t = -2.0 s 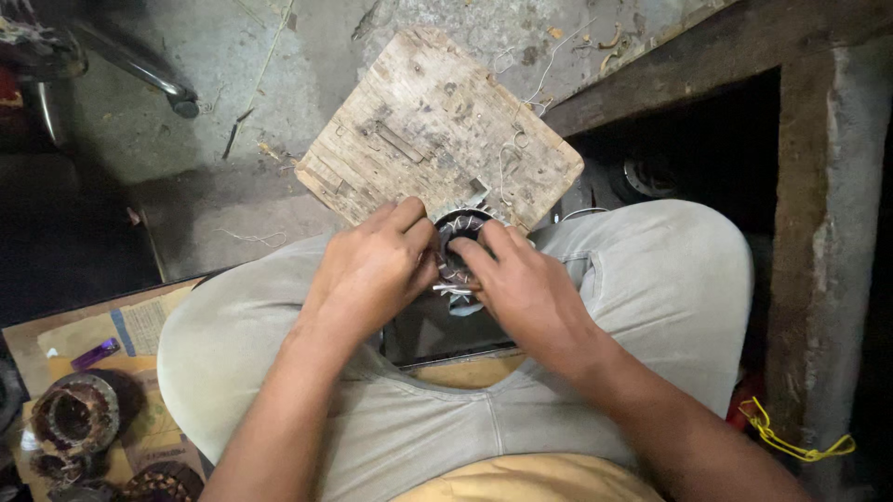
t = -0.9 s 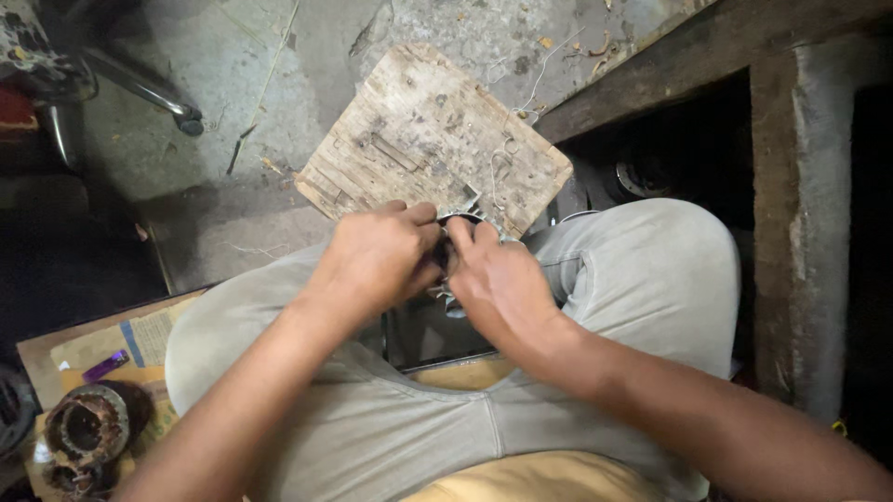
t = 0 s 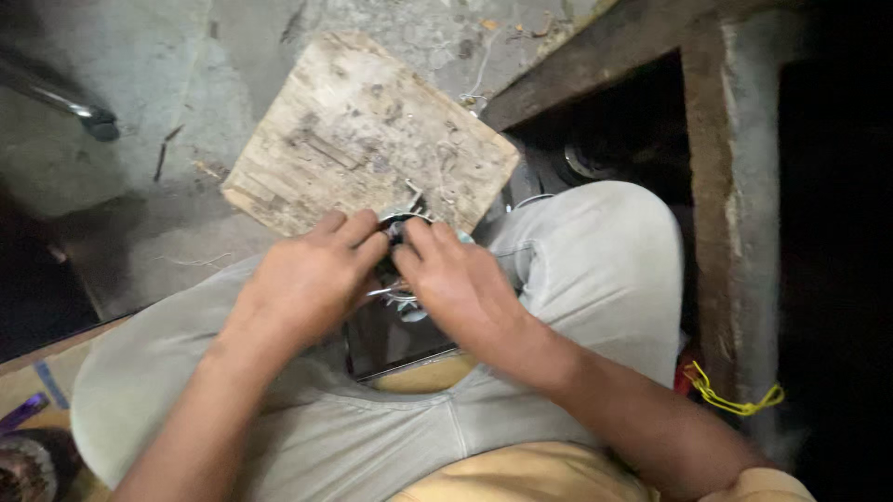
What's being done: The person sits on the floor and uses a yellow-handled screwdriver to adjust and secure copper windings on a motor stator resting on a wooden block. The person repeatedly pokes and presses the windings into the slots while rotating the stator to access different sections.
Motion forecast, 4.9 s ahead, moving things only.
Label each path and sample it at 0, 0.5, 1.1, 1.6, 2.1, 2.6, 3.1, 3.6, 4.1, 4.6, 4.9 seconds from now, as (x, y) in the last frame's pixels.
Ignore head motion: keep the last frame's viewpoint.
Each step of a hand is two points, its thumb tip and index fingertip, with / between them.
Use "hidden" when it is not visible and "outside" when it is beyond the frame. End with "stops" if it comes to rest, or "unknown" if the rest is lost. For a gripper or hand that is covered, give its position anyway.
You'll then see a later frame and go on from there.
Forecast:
motor stator with copper windings in finned housing: (405, 255) (409, 250) (415, 269) (414, 269) (406, 263) (403, 260) (401, 278) (414, 256) (419, 247) (414, 249) (410, 242)
thin yellow blade tool: hidden hidden hidden (433, 486) (436, 415) (437, 359) (440, 344) (430, 327) (437, 293) (437, 247) (477, 241)
left hand: (367, 279)/(375, 252) (369, 279)/(374, 254) (378, 283)/(375, 262) (376, 283)/(372, 259) (371, 282)/(372, 251) (372, 280)/(365, 255) (365, 292)/(368, 273) (363, 238)/(355, 229) (371, 241)/(360, 230) (362, 241)/(357, 228) (360, 245)/(350, 232)
right hand: (417, 275)/(412, 264) (423, 278)/(410, 253) (471, 434)/(434, 379) outside/(401, 471) (435, 437)/(407, 398) (430, 390)/(410, 361) (444, 373)/(437, 345) (419, 336)/(433, 316) (436, 301)/(440, 275) (429, 259)/(425, 242) (462, 254)/(456, 235)

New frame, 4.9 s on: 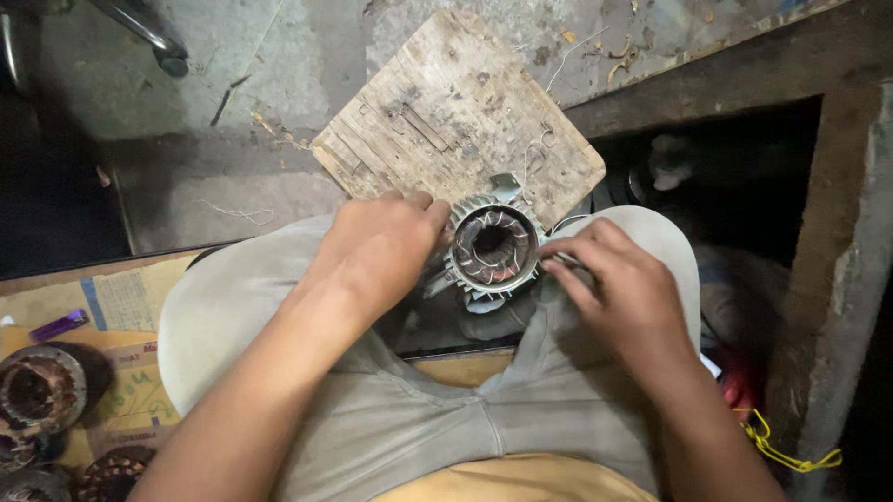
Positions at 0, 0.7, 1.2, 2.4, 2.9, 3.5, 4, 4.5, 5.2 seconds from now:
motor stator with copper windings in finned housing: (494, 247) (481, 242) (478, 249) (472, 254) (475, 258) (488, 249) (490, 249) (487, 245) (496, 244)
yellow-handled screwdriver: hidden hidden hidden hidden hidden hidden hidden (649, 207) (706, 167)
thin yellow blade tool: (569, 261) (522, 239) hidden hidden (491, 215) (513, 234) (629, 214) hidden hidden
left hand: (442, 239)/(433, 223) (430, 248)/(430, 232) (432, 252)/(429, 235) (426, 229)/(442, 216) (456, 219)/(455, 209) (462, 228)/(468, 219) (449, 223)/(454, 215) (453, 237)/(455, 215) (456, 227)/(457, 212)
right hand: (549, 270)/(547, 250) (504, 239)/(496, 214) (501, 237)/(485, 219) (499, 253)/(490, 235) (494, 240)/(478, 219) (500, 222)/(500, 209) (618, 192)/(631, 136) (652, 220)/(671, 214) (709, 188)/(727, 194)

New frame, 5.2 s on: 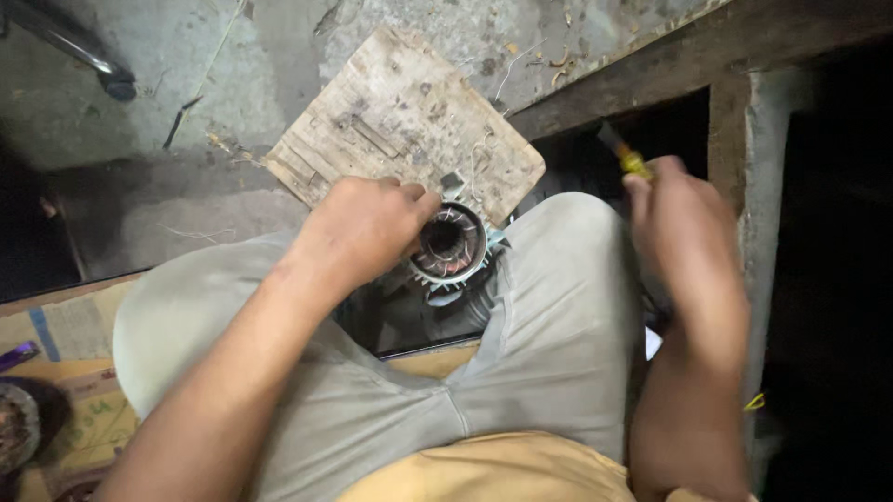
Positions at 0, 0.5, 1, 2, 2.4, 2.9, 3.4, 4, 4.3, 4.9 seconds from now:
motor stator with copper windings in finned housing: (448, 241) (434, 266) stops
yellow-handled screwdriver: (631, 160) (479, 482) (469, 333) (513, 202) (519, 198) (530, 206) (520, 204) (499, 208) (523, 235) (530, 219)
left hand: (413, 230)/(412, 215) (357, 221)/(351, 220) (399, 223)/(392, 213) (412, 250)/(408, 228) (405, 245)/(400, 234) (411, 249)/(420, 235) (416, 223)/(417, 200) (411, 171)/(397, 195) (416, 216)/(415, 202) (421, 242)/(413, 226)
right hand: (634, 179)/(651, 183) (502, 497)/(500, 474) (491, 347)/(473, 333) (498, 201)/(505, 196) (516, 188)/(516, 186) (546, 172)/(530, 188) (539, 175)/(520, 185) (482, 218)/(473, 211) (491, 226)/(488, 220) (503, 204)/(501, 195)

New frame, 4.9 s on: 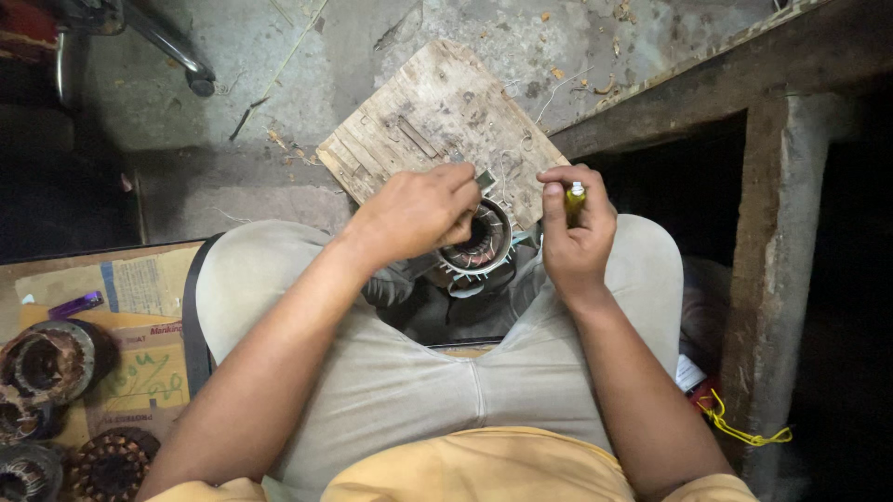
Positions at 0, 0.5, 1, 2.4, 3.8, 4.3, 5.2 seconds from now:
yellow-handled screwdriver: (573, 204) (555, 207) (540, 207) (514, 224) (516, 213) (565, 226) (525, 217)
left hand: (466, 219)/(460, 203) (468, 233)/(478, 218) (465, 217)/(464, 198) (455, 202)/(443, 191) (462, 190)/(440, 186) (465, 193)/(458, 152) (457, 222)/(460, 181)
right hand: (549, 187)/(547, 180) (531, 189)/(529, 181) (514, 201)/(513, 191) (485, 219)/(497, 209) (488, 216)/(501, 201) (572, 199)/(558, 209) (532, 207)/(525, 205)

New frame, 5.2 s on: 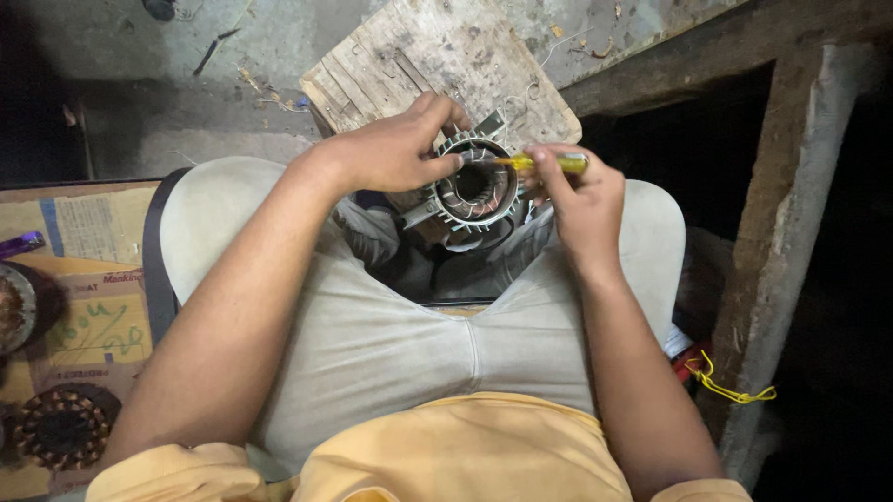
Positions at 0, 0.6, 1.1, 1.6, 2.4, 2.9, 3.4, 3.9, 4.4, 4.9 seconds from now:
yellow-handled screwdriver: (530, 163) (526, 168) (531, 154) (561, 149) (508, 152) (510, 134) (540, 166) (528, 202) (537, 194) (511, 191)
left hand: (457, 166)/(461, 122) (461, 169)/(453, 106) (478, 179)/(472, 159) (432, 47)/(441, 55) (470, 113)/(469, 99) (473, 126)/(472, 114) (471, 173)/(476, 132) (471, 173)/(486, 131) (474, 172)/(482, 125) (461, 182)/(477, 136)
right hand: (539, 151)/(530, 151) (529, 136)/(520, 161) (553, 115)/(531, 145) (573, 124)/(558, 138) (474, 141)/(499, 148) (504, 104)/(507, 125) (525, 151)/(534, 160) (503, 192)/(517, 189) (521, 183)/(532, 183) (494, 193)/(506, 186)

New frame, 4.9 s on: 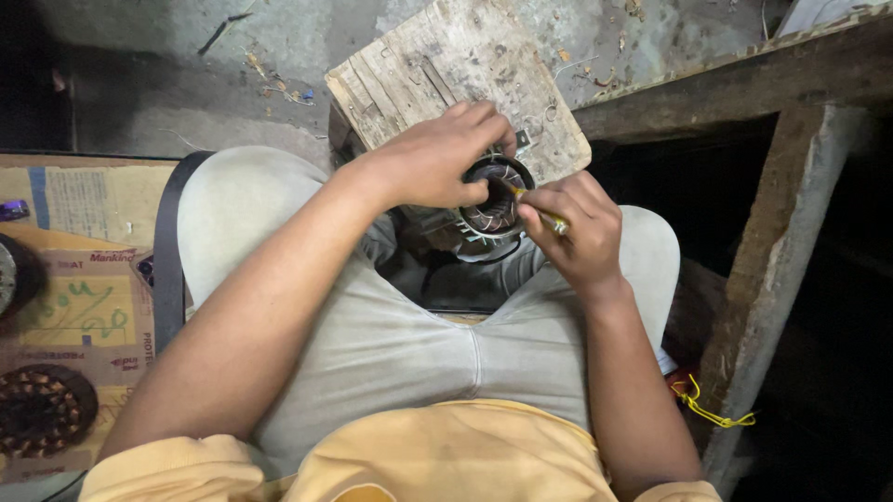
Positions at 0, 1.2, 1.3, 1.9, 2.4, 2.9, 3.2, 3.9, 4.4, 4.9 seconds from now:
yellow-handled screwdriver: (534, 206) (564, 172) (569, 171) (564, 173) (538, 197) (554, 196) (539, 207) (545, 160) (546, 191) (532, 179)
left hand: (481, 192)/(504, 149) (504, 205)/(498, 188) (504, 216)/(499, 199) (503, 98)/(519, 79) (492, 173)/(506, 133) (478, 187)/(505, 145) stops
right hand: (517, 206)/(530, 201) (594, 136)/(568, 164) (599, 135)/(574, 160) (571, 157)/(564, 165) (511, 179)/(525, 183) (544, 172)/(551, 188) (521, 185)/(532, 194) (550, 132)/(543, 153) (537, 169)/(546, 182) (526, 161)/(532, 172)

